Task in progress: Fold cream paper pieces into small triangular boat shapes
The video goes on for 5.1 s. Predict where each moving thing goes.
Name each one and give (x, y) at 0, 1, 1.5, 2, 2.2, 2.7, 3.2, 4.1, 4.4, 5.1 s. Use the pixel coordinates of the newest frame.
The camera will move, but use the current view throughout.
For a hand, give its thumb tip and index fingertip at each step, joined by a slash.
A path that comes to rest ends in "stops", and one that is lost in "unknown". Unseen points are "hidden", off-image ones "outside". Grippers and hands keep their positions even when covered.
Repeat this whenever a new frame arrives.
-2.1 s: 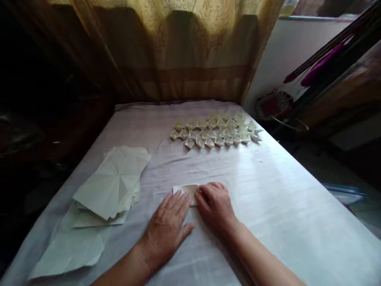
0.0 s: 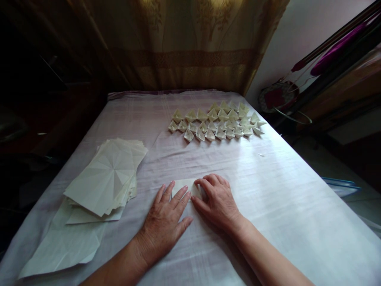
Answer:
left hand: (189, 217)/(191, 195) (174, 225)/(182, 203) (171, 219)/(181, 202) (171, 223)/(174, 197) (172, 220)/(175, 197) (170, 215)/(174, 196) (174, 210)/(173, 194) (171, 191)/(176, 183) (173, 199)/(178, 189) (177, 204)/(181, 190)
right hand: (194, 195)/(195, 186) (201, 196)/(194, 188) (201, 195)/(194, 187) (200, 194)/(194, 187) (200, 194)/(193, 189) (184, 222)/(177, 202) (208, 213)/(202, 196) (186, 214)/(178, 209) (188, 212)/(182, 201) (194, 209)/(184, 205)

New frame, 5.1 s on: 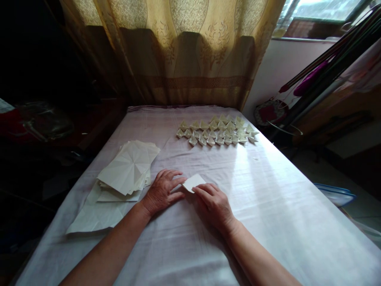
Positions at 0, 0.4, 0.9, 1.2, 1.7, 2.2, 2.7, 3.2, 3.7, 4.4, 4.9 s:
small folded cream paper: (193, 184) (188, 194) stops
left hand: (183, 192)/(186, 182) (181, 200)/(186, 197) (179, 196)/(183, 194) (180, 191)/(181, 177) (182, 190)/(181, 176) (182, 189)/(182, 177) (183, 189)/(183, 178) (183, 192)/(185, 190) (184, 195)/(188, 191) (186, 194)/(185, 194) (182, 194)/(185, 194)
right hand: (197, 194)/(189, 190) (200, 199)/(192, 195) (196, 198)/(192, 197) (194, 191)/(195, 198) (194, 190)/(196, 196) (194, 194)/(195, 197) (194, 195)/(196, 194) (194, 195)/(192, 190) (195, 195)/(191, 185) stops

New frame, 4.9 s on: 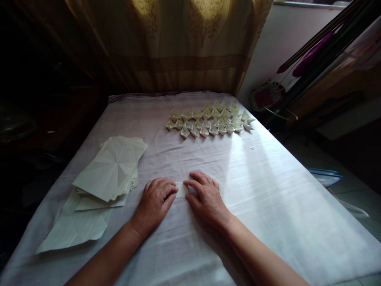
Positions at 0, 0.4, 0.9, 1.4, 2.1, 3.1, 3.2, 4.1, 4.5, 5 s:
small folded cream paper: (181, 190) (179, 190) (179, 189) (178, 169) (174, 164) stops
left hand: (174, 194)/(178, 193) (168, 194)/(175, 190) (172, 195)/(175, 190) (174, 176)/(177, 172) (175, 185)/(176, 170) (174, 187)/(175, 172) (173, 187)/(175, 172) (181, 182)/(179, 168) (173, 192)/(171, 172) (174, 178)/(175, 167)
right hand: (190, 194)/(183, 184) (190, 193)/(183, 184) (187, 193)/(184, 183) (180, 175)/(179, 165) (181, 175)/(177, 169) (179, 176)/(179, 162) (179, 175)/(180, 161) (177, 178)/(177, 162) stops

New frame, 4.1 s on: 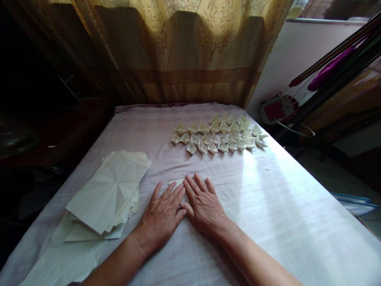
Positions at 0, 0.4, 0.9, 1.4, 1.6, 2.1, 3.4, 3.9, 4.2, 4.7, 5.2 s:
small folded cream paper: (179, 184) (178, 186) (179, 186) (178, 186) (179, 186) (182, 187) (184, 201) (185, 212) (187, 209) (185, 208) (186, 205)
left hand: (187, 210)/(185, 191) (177, 220)/(176, 195) (179, 203)/(180, 188) (178, 209)/(179, 189) (176, 212)/(178, 193) (177, 206)/(180, 191) (178, 208)/(179, 209) (175, 226)/(184, 223) (176, 227)/(183, 222) (181, 221)/(176, 225) (179, 213)/(172, 218)
right hand: (182, 202)/(182, 182) (179, 203)/(182, 182) (180, 202)/(182, 182) (181, 205)/(181, 184) (183, 201)/(186, 181) (191, 197)/(187, 183) (193, 193)/(187, 190) (207, 222)/(193, 214) (192, 231)/(185, 229) (190, 220)/(189, 225) (190, 218)/(192, 222)

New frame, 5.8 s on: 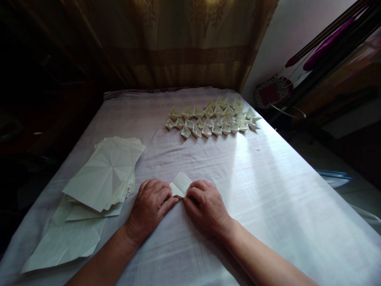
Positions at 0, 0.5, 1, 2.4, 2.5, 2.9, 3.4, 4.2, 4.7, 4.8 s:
left hand: (177, 197)/(170, 201) (177, 192)/(171, 196) (176, 190)/(169, 197) (175, 193)/(170, 196) (176, 193)/(170, 196) (175, 193)/(169, 197) (175, 193)/(170, 197) (170, 192)/(168, 195) (163, 196)/(166, 193) (162, 197)/(167, 191)
right hand: (186, 197)/(187, 201) (187, 195)/(187, 198) (192, 199)/(181, 197) (192, 203)/(185, 205) (191, 203)/(184, 204) (190, 205)/(184, 205) (188, 204)/(181, 200) (186, 205)/(178, 199) stops

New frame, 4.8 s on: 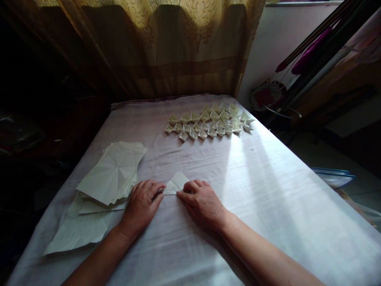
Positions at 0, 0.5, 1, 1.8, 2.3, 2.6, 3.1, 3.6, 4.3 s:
left hand: (162, 194)/(166, 189) (173, 213)/(177, 192) (169, 200)/(170, 195) (167, 192)/(172, 193) (168, 209)/(178, 203) stops
right hand: (183, 201)/(176, 195) (183, 201)/(174, 193) (187, 197)/(178, 193) (193, 190)/(182, 184) (186, 201)/(180, 199) (182, 193)/(182, 195) (178, 189)/(181, 192) stops

